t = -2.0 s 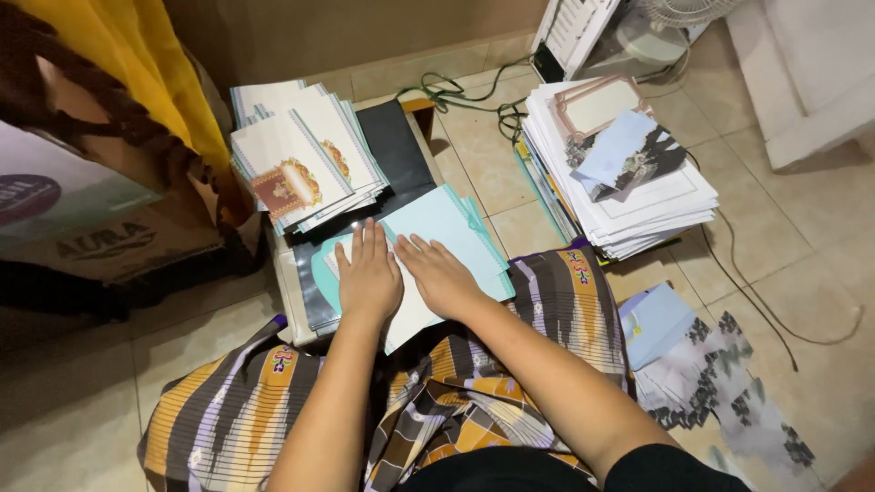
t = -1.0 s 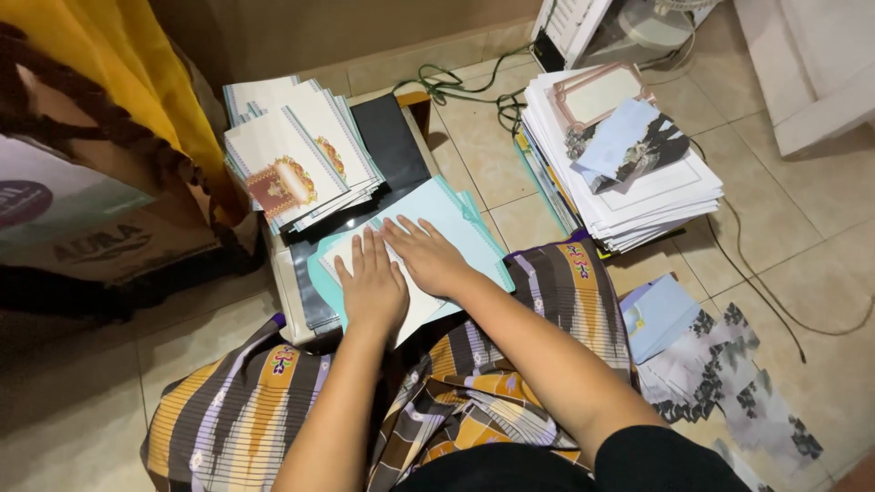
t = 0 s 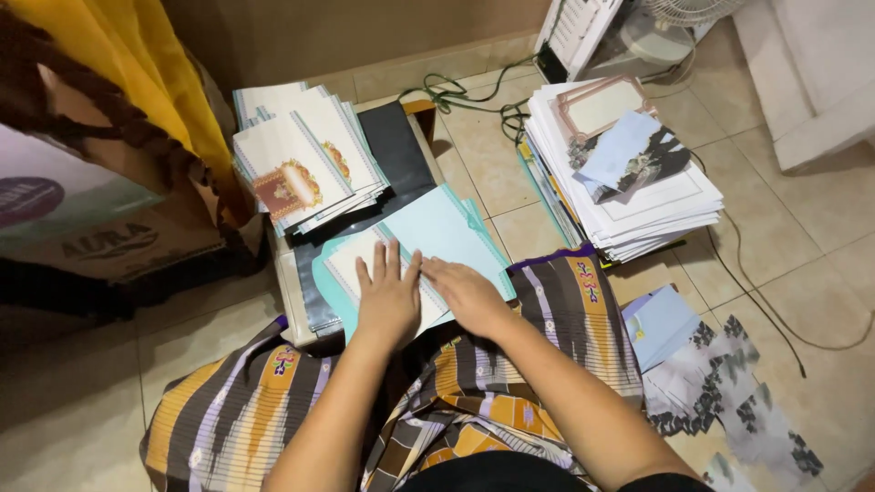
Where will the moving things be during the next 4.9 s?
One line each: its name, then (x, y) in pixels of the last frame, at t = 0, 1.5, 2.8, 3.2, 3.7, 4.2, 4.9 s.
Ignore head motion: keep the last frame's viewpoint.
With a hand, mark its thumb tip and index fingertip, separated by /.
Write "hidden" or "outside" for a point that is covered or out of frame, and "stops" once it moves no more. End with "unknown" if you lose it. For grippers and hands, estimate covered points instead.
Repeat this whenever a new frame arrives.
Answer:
cream and teal invitation card with gold ornament: (388, 287) (295, 175) stops
cream and teal invitation card with gold ornament: (435, 239) (417, 260) (418, 271) (412, 279) (409, 276) stops
left hand: (417, 282)/(416, 255) (356, 229)/(350, 203) (404, 251)/(408, 219) (403, 249)/(403, 219) stops
right hand: (438, 280)/(420, 265) (488, 259)/(496, 238) (450, 278)/(421, 251) (445, 277)/(419, 249) (432, 249)/(414, 220) (431, 247)/(410, 220) (433, 260)/(414, 236)

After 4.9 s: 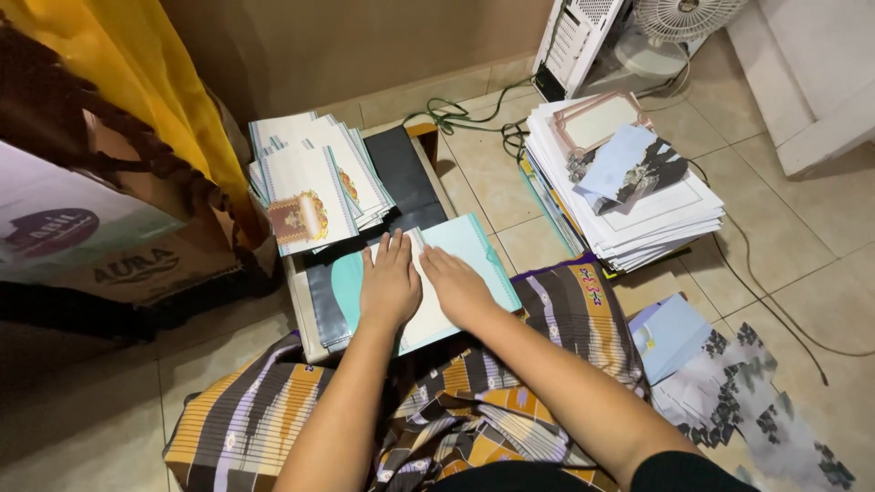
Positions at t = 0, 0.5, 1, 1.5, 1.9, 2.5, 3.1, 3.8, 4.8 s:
cream and teal invitation card with gold ornament: (420, 291) (424, 286) (410, 249) (423, 299) (417, 303) stops
left hand: (410, 264)/(406, 239) (414, 270)/(412, 229) (363, 254)/(362, 250) (411, 272)/(407, 254) (406, 270)/(400, 248) (411, 280)/(402, 250) stops
right hand: (440, 278)/(421, 256) (451, 296)/(452, 251) (455, 265)/(475, 233) (453, 285)/(442, 260) (437, 305)/(420, 292) (450, 295)/(431, 270) (457, 294)/(424, 276) (453, 293)/(427, 267) (450, 294)/(424, 268)

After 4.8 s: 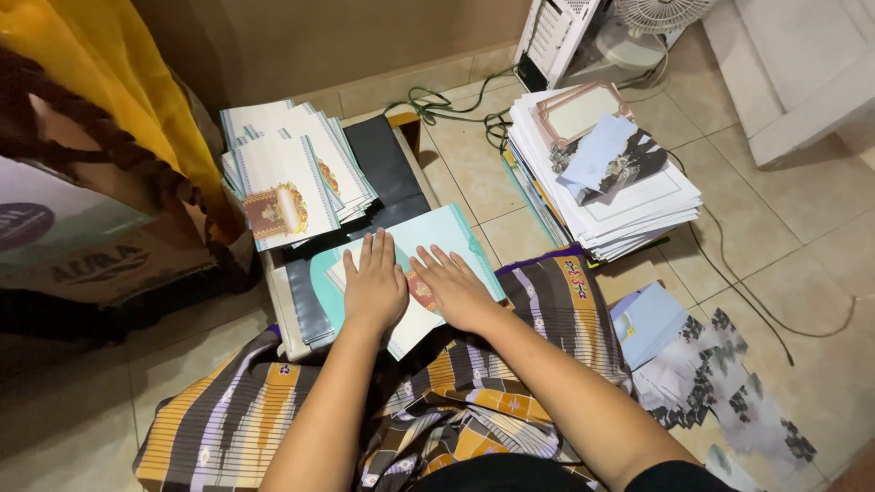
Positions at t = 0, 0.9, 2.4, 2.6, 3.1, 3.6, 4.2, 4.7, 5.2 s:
left hand: (396, 268)/(388, 239) (397, 265)/(387, 236) (389, 271)/(391, 267) (393, 273)/(397, 259) (408, 272)/(421, 265) (408, 264)/(407, 267) (402, 265)/(399, 239) (398, 266)/(391, 237) (396, 266)/(386, 238)
right hand: (435, 285)/(409, 259) (423, 278)/(405, 252) (410, 310)/(418, 275) (438, 291)/(423, 260) (444, 285)/(435, 253) (445, 254)/(417, 257) (433, 284)/(405, 261) (430, 276)/(399, 251) (419, 262)/(388, 240)

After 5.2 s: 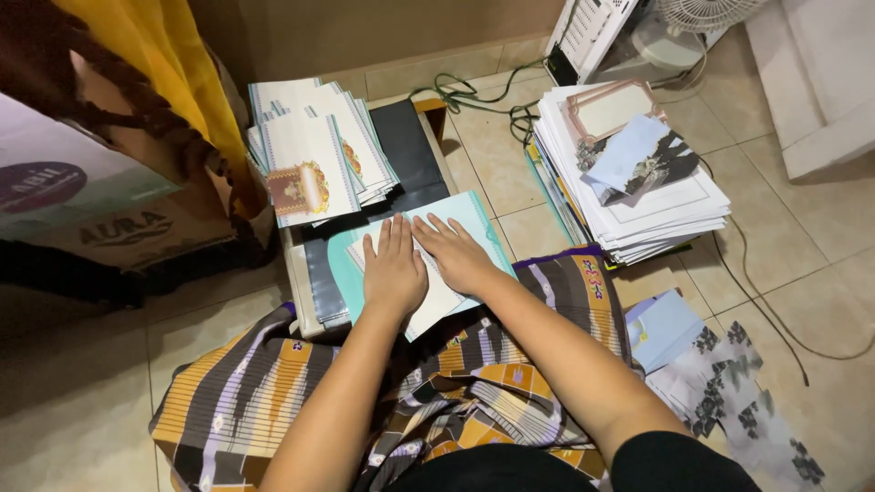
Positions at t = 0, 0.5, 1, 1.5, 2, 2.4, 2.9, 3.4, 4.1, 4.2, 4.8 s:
cream and teal invitation card with gold ornament: (420, 277) (419, 276) (415, 274) (409, 274) (414, 171) (327, 155) (326, 163) stops
cream and teal invitation card with gold ornament: (462, 217) (462, 217) (462, 217) (462, 217) (462, 217) (462, 217) (426, 260) (417, 250) (416, 256) (414, 255) (416, 264)
left hand: (416, 253)/(406, 225) (417, 259)/(402, 230) (429, 270)/(415, 242) (413, 327)/(424, 291) (417, 260)/(404, 217) (448, 320)/(423, 260) (440, 318)/(441, 269) (415, 259)/(421, 257) (415, 259)/(400, 236) (399, 260)/(379, 233) (423, 250)/(426, 224)
right hand: (439, 250)/(409, 226) (429, 249)/(403, 223) (447, 267)/(418, 243) (476, 223)/(461, 219) (411, 214)/(421, 183) (297, 221)/(299, 177) (493, 260)/(507, 239) (444, 305)/(429, 282) (460, 318)/(453, 280) (438, 297)/(433, 265) (452, 281)/(429, 255)

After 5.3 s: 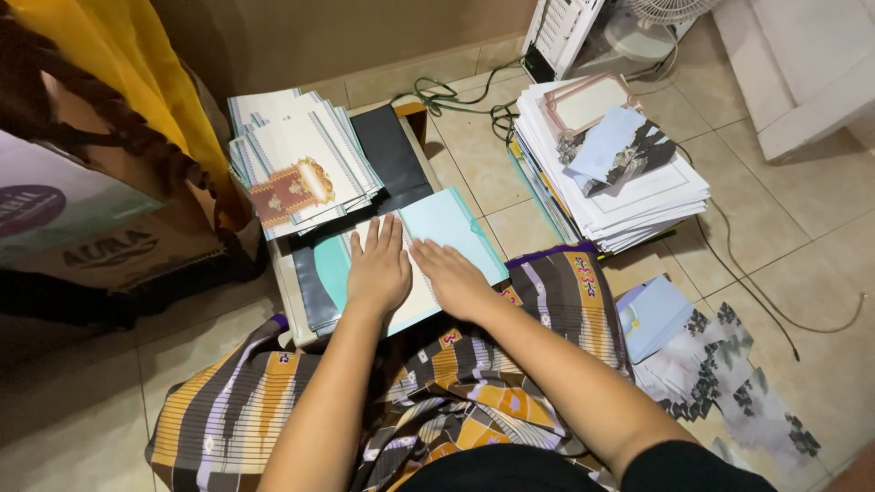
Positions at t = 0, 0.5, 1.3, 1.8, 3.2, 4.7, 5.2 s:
cream and teal invitation card with gold ornament: (405, 275) (407, 273) (398, 273) (423, 269) (394, 298) (387, 280) (380, 285)
left hand: (402, 253)/(397, 225) (402, 238)/(400, 212) (396, 256)/(391, 230) (410, 273)/(412, 252) (384, 265)/(380, 242) (389, 257)/(401, 255) (377, 250)/(378, 240)
right hand: (433, 269)/(410, 246) (437, 272)/(420, 248) (436, 297)/(429, 278) (453, 257)/(448, 248) (429, 291)/(397, 270) (433, 289)/(412, 243) (411, 281)/(403, 260)

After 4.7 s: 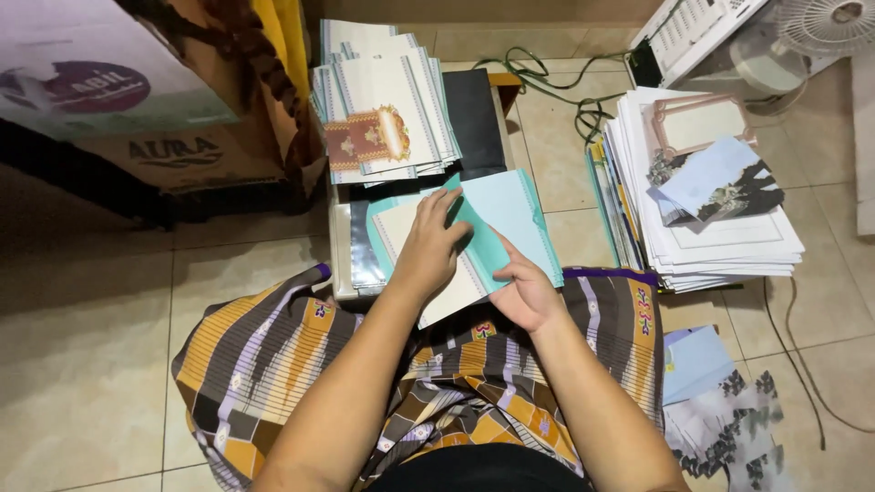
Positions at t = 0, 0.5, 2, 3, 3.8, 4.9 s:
cream and teal invitation card with gold ornament: (444, 254) (436, 258) (447, 268) (504, 155) (384, 115) (384, 115)
cream and teal invitation card with gold ornament: (507, 215) (507, 215) (507, 215) (507, 215) (477, 233) (457, 238)
left hand: (454, 231)/(466, 233) (444, 221)/(448, 212) (441, 247)/(438, 215) (521, 273)/(524, 254) (494, 277)/(493, 239) (442, 230)/(415, 191)
right hand: (491, 277)/(479, 223) (474, 264)/(467, 238) (464, 248)/(446, 220) (546, 196)/(556, 175) (531, 231)/(556, 206) (494, 269)/(494, 241)

